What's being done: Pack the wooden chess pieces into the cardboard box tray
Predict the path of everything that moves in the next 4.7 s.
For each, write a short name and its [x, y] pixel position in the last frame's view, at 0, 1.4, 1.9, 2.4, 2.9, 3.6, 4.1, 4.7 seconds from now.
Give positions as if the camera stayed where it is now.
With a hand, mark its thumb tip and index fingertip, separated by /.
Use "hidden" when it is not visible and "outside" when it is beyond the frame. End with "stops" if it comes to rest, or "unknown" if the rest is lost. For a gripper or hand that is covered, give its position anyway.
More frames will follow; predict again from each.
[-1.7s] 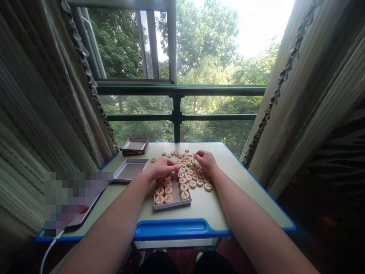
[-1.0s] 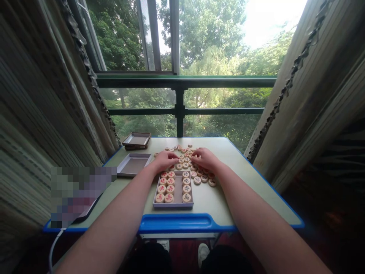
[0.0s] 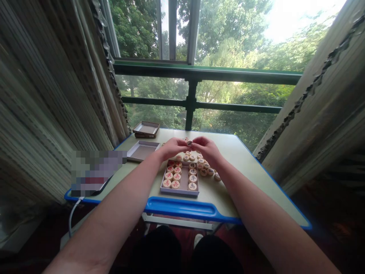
round wooden chess piece with black character: [189, 142] [185, 165] [185, 165] [186, 165] [185, 166] stops
round wooden chess piece with black character: hidden hidden hidden hidden hidden hidden [200, 145] [191, 146]
left hand: [193, 149]/[193, 148] [185, 145]/[187, 147] [186, 147]/[187, 149] [187, 148]/[188, 150] [187, 148]/[188, 150] [186, 153]/[188, 152] [189, 151]/[190, 151] [191, 148]/[190, 148]
right hand: [190, 144]/[192, 142] [185, 164]/[186, 160] [185, 167]/[184, 162] [185, 168]/[184, 163] [186, 169]/[185, 166] [206, 151]/[208, 151] [199, 146]/[199, 145] [192, 149]/[191, 144]

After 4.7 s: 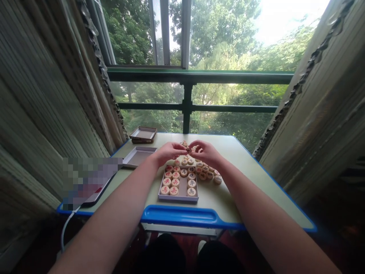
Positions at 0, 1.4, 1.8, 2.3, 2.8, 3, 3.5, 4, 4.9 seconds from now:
round wooden chess piece with black character: [189, 150] [183, 170] stops
left hand: [189, 153]/[187, 152] [183, 156]/[187, 154] [184, 157]/[188, 154] [181, 154]/[187, 151] [181, 153]/[187, 150] [180, 153]/[187, 149] [179, 152]/[184, 150] [175, 151]/[181, 151] [169, 144]/[174, 147]
right hand: [189, 153]/[188, 149] [184, 174]/[185, 168] [183, 174]/[185, 170] [184, 173]/[184, 167] [185, 173]/[183, 169] [188, 167]/[186, 165] [194, 168]/[195, 171] [196, 161]/[195, 165] [195, 165]/[193, 168]

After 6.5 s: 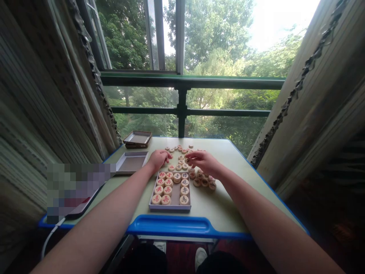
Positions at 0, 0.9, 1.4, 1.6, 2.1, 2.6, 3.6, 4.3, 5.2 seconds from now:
round wooden chess piece with black character: hidden hidden [193, 168] [192, 167] [176, 179] [176, 184] stops
right hand: [189, 161]/[185, 158] [193, 161]/[189, 165] [194, 169]/[191, 168] [192, 169]/[190, 166] [177, 183]/[174, 178] [175, 186]/[173, 182] [176, 186]/[174, 186] [172, 189]/[175, 187] [174, 190]/[179, 187]

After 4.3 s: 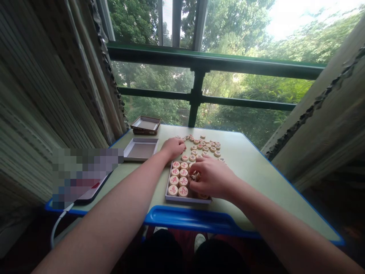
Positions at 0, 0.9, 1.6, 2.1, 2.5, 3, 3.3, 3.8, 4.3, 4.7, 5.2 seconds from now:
left hand: [183, 146]/[185, 150] [184, 148]/[185, 151] [184, 148]/[185, 150] [185, 149]/[186, 151] [187, 154]/[190, 154] [189, 152]/[188, 153] [184, 155]/[190, 153] [191, 157]/[190, 154] [191, 155]/[190, 153] stops
right hand: [191, 181]/[193, 179] [192, 182]/[196, 179] [193, 180]/[194, 178] [211, 149]/[210, 151] [207, 159]/[203, 159] [209, 155]/[203, 154] [207, 157]/[204, 157] [207, 158]/[203, 155] [205, 156]/[202, 151] [213, 158]/[202, 151] [209, 161]/[205, 157]

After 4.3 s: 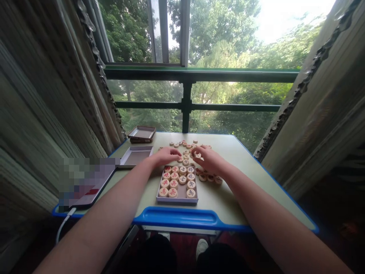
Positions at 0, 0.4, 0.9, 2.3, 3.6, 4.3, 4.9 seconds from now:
round wooden chess piece with black character: [194, 155] [198, 159] [198, 161] [182, 176] [182, 177] [182, 177] hidden
round wooden chess piece with black character: hidden hidden hidden hidden [202, 152] [185, 170] [180, 182]
right hand: [194, 158]/[192, 154] [202, 160]/[192, 155] [198, 163]/[195, 160] [181, 179]/[180, 174] [201, 153]/[198, 151] [185, 174]/[184, 169] [182, 188]/[179, 185]

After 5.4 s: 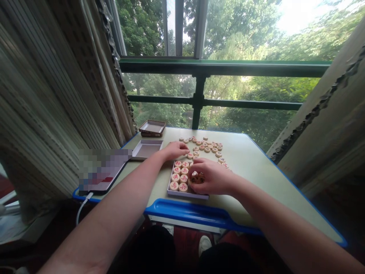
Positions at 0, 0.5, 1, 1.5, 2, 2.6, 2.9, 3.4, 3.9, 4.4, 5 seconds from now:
right hand: [193, 184]/[190, 181] [193, 186]/[191, 181] [191, 184]/[191, 180] [193, 185]/[190, 182] [194, 183]/[195, 186] [191, 184]/[194, 185] [193, 183]/[193, 184] [196, 172]/[194, 174] [193, 182]/[193, 183] [191, 184]/[196, 183] [192, 184]/[194, 185]

